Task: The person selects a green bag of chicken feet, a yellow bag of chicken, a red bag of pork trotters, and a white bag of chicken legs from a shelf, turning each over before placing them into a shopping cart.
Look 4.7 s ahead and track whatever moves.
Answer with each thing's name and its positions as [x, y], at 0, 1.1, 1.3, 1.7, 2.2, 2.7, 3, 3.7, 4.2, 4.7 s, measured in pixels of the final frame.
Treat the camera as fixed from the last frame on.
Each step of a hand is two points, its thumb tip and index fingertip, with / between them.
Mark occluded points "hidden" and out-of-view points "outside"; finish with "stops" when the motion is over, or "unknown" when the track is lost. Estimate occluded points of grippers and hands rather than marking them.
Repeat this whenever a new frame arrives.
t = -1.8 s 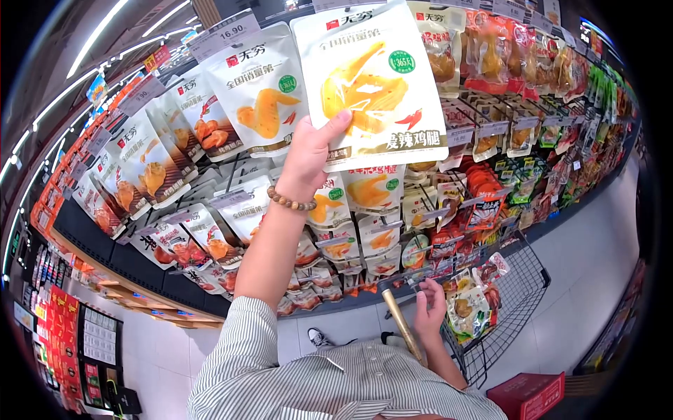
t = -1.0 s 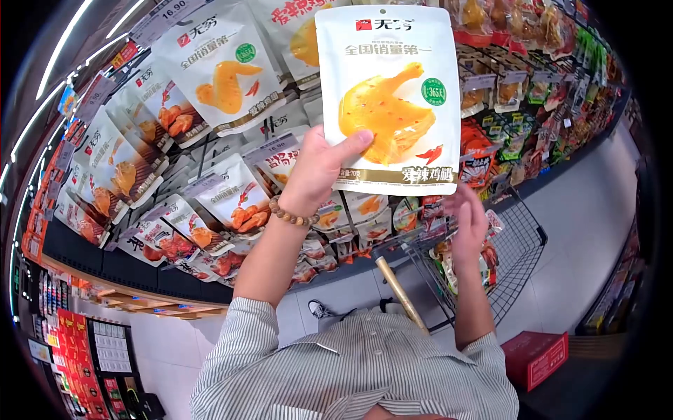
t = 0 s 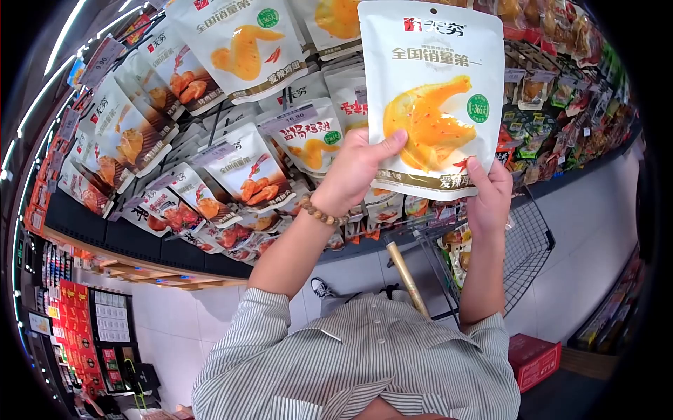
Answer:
white bag of chicken legs: [431, 101] [362, 88] [380, 96] [403, 87] [413, 82] [415, 83] [420, 87] [411, 82] [417, 97] [383, 148]
left hand: [404, 134]/[412, 132] [350, 118]/[372, 99] [359, 129]/[378, 110] [395, 185]/[391, 119] [402, 190]/[390, 104] [407, 190]/[394, 107] [409, 189]/[396, 107] [395, 188]/[385, 112] [364, 230]/[373, 159] [383, 310]/[382, 234]
right hand: [473, 160]/[464, 148] [446, 180]/[472, 128] [464, 160]/[465, 119] [461, 152]/[461, 125] [467, 148]/[467, 124] [470, 149]/[469, 124] [472, 152]/[470, 127] unknown

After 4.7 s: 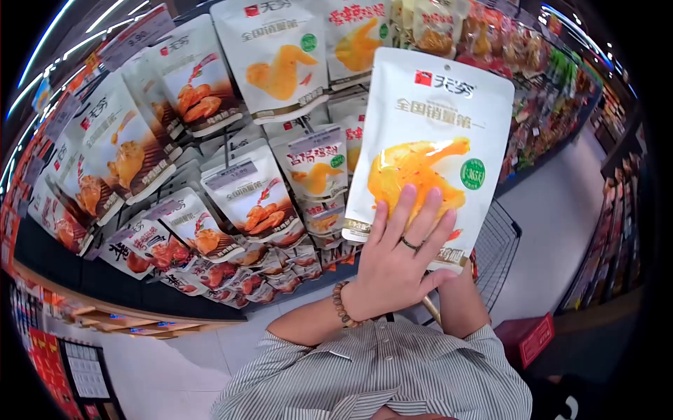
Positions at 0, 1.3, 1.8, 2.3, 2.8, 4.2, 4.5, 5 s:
white bag of chicken legs: [431, 157] [279, 149] [267, 169] [258, 196] [237, 204] [295, 194] [291, 223] [322, 236]
left hand: [453, 277]/[448, 215] [230, 242]/[254, 198] [249, 253]/[253, 217] [256, 275]/[253, 244] [244, 272]/[242, 251] [320, 296]/[294, 265] [298, 287]/[251, 256] [313, 279]/[299, 259]
right hand: [458, 201]/[419, 179] [326, 221]/[371, 144] [313, 227]/[349, 152] [312, 238]/[333, 167] [293, 243]/[309, 172] [282, 298]/[281, 255] [319, 259]/[312, 246] [341, 274]/[338, 256]

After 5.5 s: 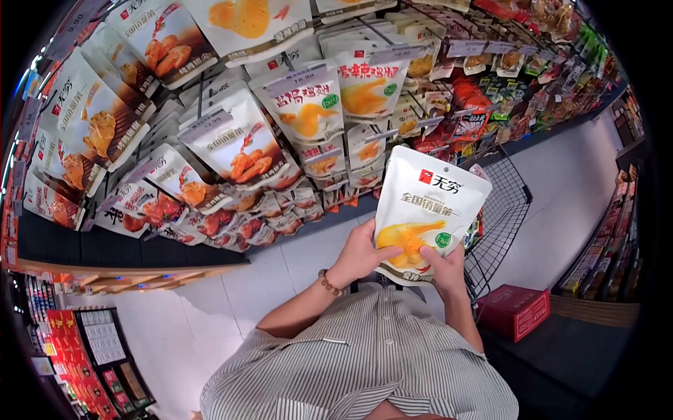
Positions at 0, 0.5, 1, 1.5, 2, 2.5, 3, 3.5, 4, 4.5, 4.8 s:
white bag of chicken legs: [426, 215] [479, 222] [465, 240] [464, 230] [463, 224] [473, 207] [463, 205] [346, 259] stops
wire shopping cart with gold handle: [473, 215] [473, 215] [473, 215] [473, 215] [473, 215] [473, 215] [476, 210] [458, 230] [434, 238] [407, 240] [386, 242]
left hand: [401, 250]/[396, 223] [472, 239]/[461, 220] [464, 235]/[458, 226] [464, 222]/[455, 218] [461, 215]/[455, 219] [474, 210]/[472, 212] [426, 254]/[418, 251] [382, 279]/[404, 257] [350, 294]/[367, 273] [325, 303]/[333, 282] [311, 303]/[318, 287]
right hand: [422, 250]/[426, 231] [486, 241]/[486, 231] [479, 244]/[475, 240] [475, 233]/[469, 232] [473, 227]/[466, 225] [471, 232]/[463, 231] [477, 209]/[477, 202] [416, 248]/[412, 252] [375, 260]/[369, 274] [338, 274]/[334, 283] [326, 276]/[323, 285]

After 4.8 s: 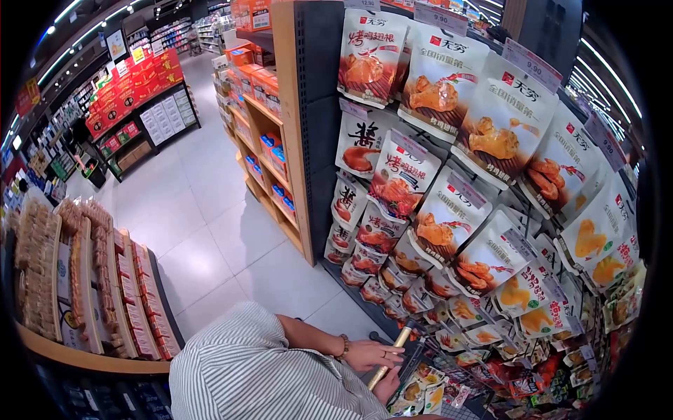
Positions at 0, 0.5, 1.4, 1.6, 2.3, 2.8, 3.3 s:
wire shopping cart with gold handle: [436, 391] [417, 390] [379, 371] [380, 364] [390, 359] stops
left hand: [371, 368]/[394, 369] [341, 340]/[361, 343] [328, 152]/[329, 131] [334, 127]/[331, 103] [363, 87]/[341, 68] [355, 83]/[352, 72] [347, 73]/[352, 74]
right hand: [399, 367]/[383, 367] [384, 352]/[371, 358] [323, 316]/[336, 323] [322, 308]/[337, 313] [358, 272]/[370, 269] [354, 248]/[365, 243] [354, 248]/[366, 243]

